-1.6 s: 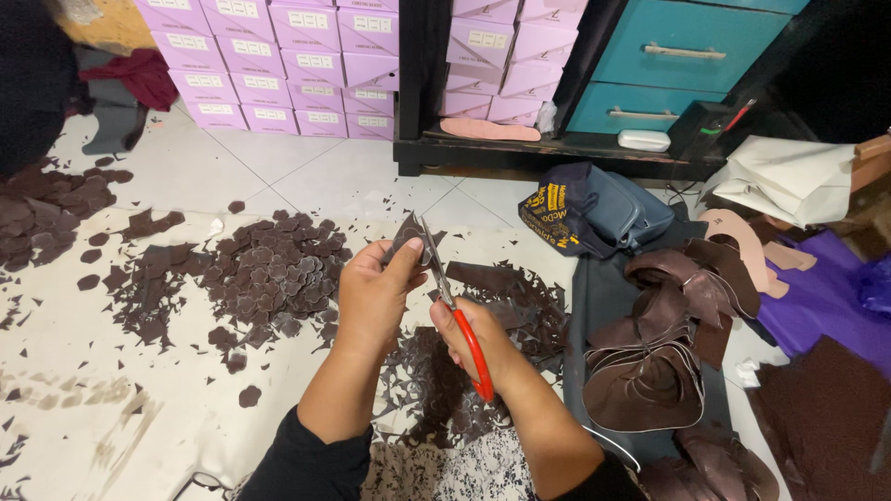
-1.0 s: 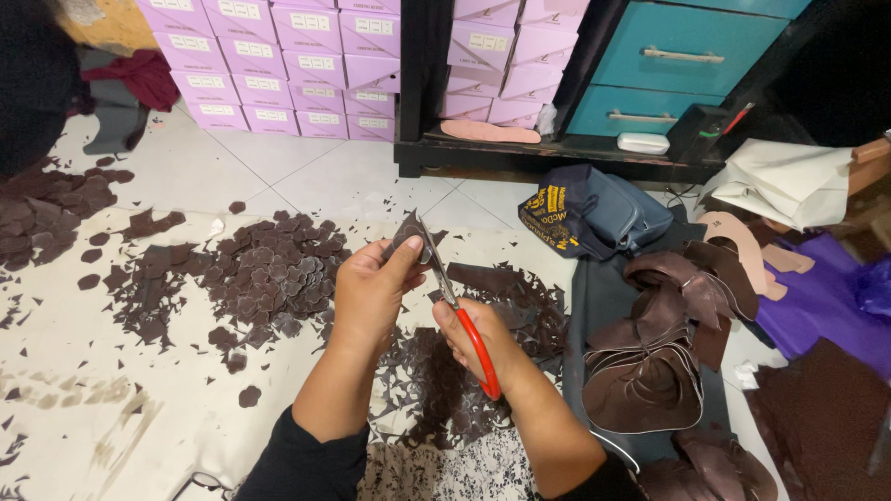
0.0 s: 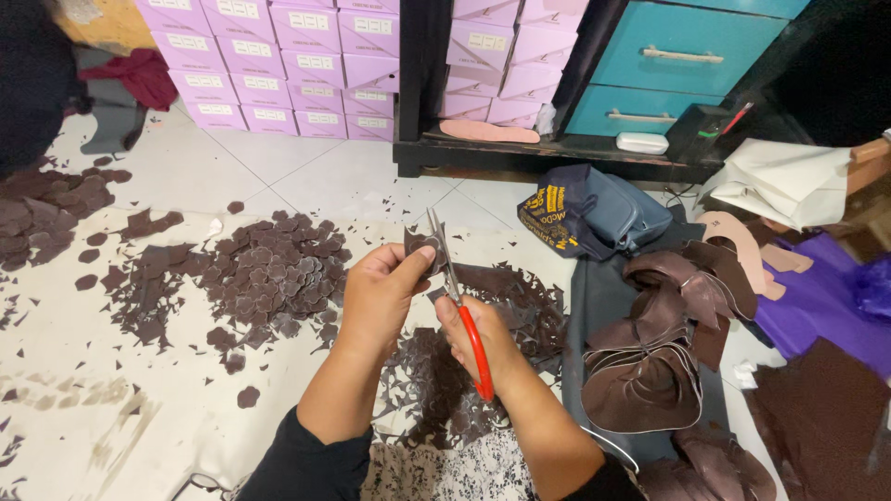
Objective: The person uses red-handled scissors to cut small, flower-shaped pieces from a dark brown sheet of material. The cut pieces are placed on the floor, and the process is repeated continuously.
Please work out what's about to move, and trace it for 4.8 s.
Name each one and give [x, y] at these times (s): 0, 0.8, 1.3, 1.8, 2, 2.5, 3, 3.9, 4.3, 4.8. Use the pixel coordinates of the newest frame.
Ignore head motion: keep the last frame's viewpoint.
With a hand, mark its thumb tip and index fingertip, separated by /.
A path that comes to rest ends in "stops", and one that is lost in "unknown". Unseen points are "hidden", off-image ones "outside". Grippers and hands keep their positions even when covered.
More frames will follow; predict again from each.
small dark brown piece of material: [422, 248] [412, 240] [408, 242] [397, 240] [395, 240] [406, 245] stops
left hand: [427, 250]/[428, 261] [417, 245]/[420, 251] [415, 248]/[415, 252] [411, 246]/[406, 241] [409, 244]/[405, 234] [426, 255]/[413, 231] [424, 251]/[410, 230] [421, 261]/[412, 243] [420, 260]/[410, 240] [421, 255]/[419, 252]

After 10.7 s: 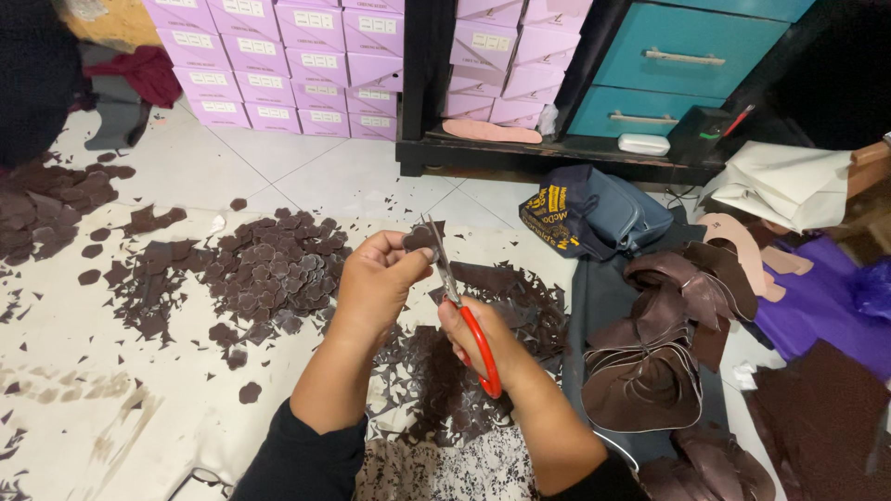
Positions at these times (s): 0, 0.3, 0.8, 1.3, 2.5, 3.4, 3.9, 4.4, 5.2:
left hand: [427, 251]/[421, 245] [426, 253]/[420, 257] [439, 254]/[432, 260] [435, 254]/[427, 263] [419, 242]/[414, 247] [428, 253]/[432, 261] [434, 254]/[437, 265] [431, 253]/[434, 261] [429, 232]/[420, 225]

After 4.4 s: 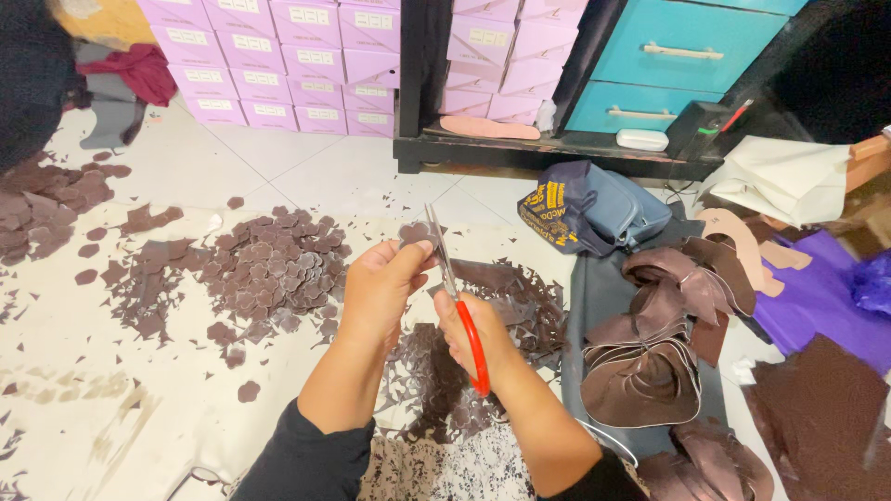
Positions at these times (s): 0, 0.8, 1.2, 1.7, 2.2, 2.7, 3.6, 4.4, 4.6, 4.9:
red-handled scissors: [455, 298] [456, 280] [460, 277] [475, 288] [476, 292] stops
small dark brown piece of material: [418, 235] [416, 213] [426, 211] [439, 220] [436, 222] [431, 223] [447, 232] [447, 234] stops
left hand: [423, 245]/[427, 253] [421, 224]/[412, 217] [433, 219]/[426, 211] [447, 232]/[433, 207] [444, 237]/[432, 209] [441, 237]/[428, 208] [447, 237]/[445, 230] [447, 237]/[445, 235] stops
right hand: [444, 293]/[449, 325] [442, 280]/[448, 309] [447, 273]/[451, 309] [463, 285]/[463, 317] [463, 291]/[467, 324] [459, 291]/[465, 320] [466, 293]/[466, 320] [472, 299]/[462, 323] [469, 304]/[455, 325] [465, 297]/[462, 319]

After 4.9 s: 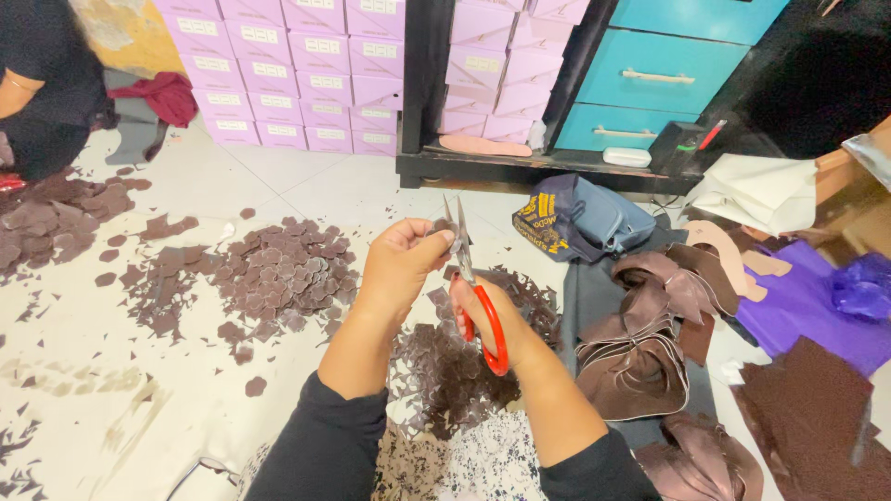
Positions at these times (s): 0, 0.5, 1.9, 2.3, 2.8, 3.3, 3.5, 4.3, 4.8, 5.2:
small dark brown piece of material: [444, 234] [447, 234] [450, 234] [447, 232] [443, 233] [443, 232] [443, 233] [441, 231] [432, 230] [423, 230]
left hand: [447, 235]/[444, 233] [446, 234]/[445, 239] [451, 235]/[449, 235] [447, 233]/[445, 231] [442, 230]/[435, 231] [443, 230]/[434, 231] [443, 231]/[434, 232] [442, 230]/[431, 232] [431, 228]/[422, 228] [427, 229]/[416, 216]

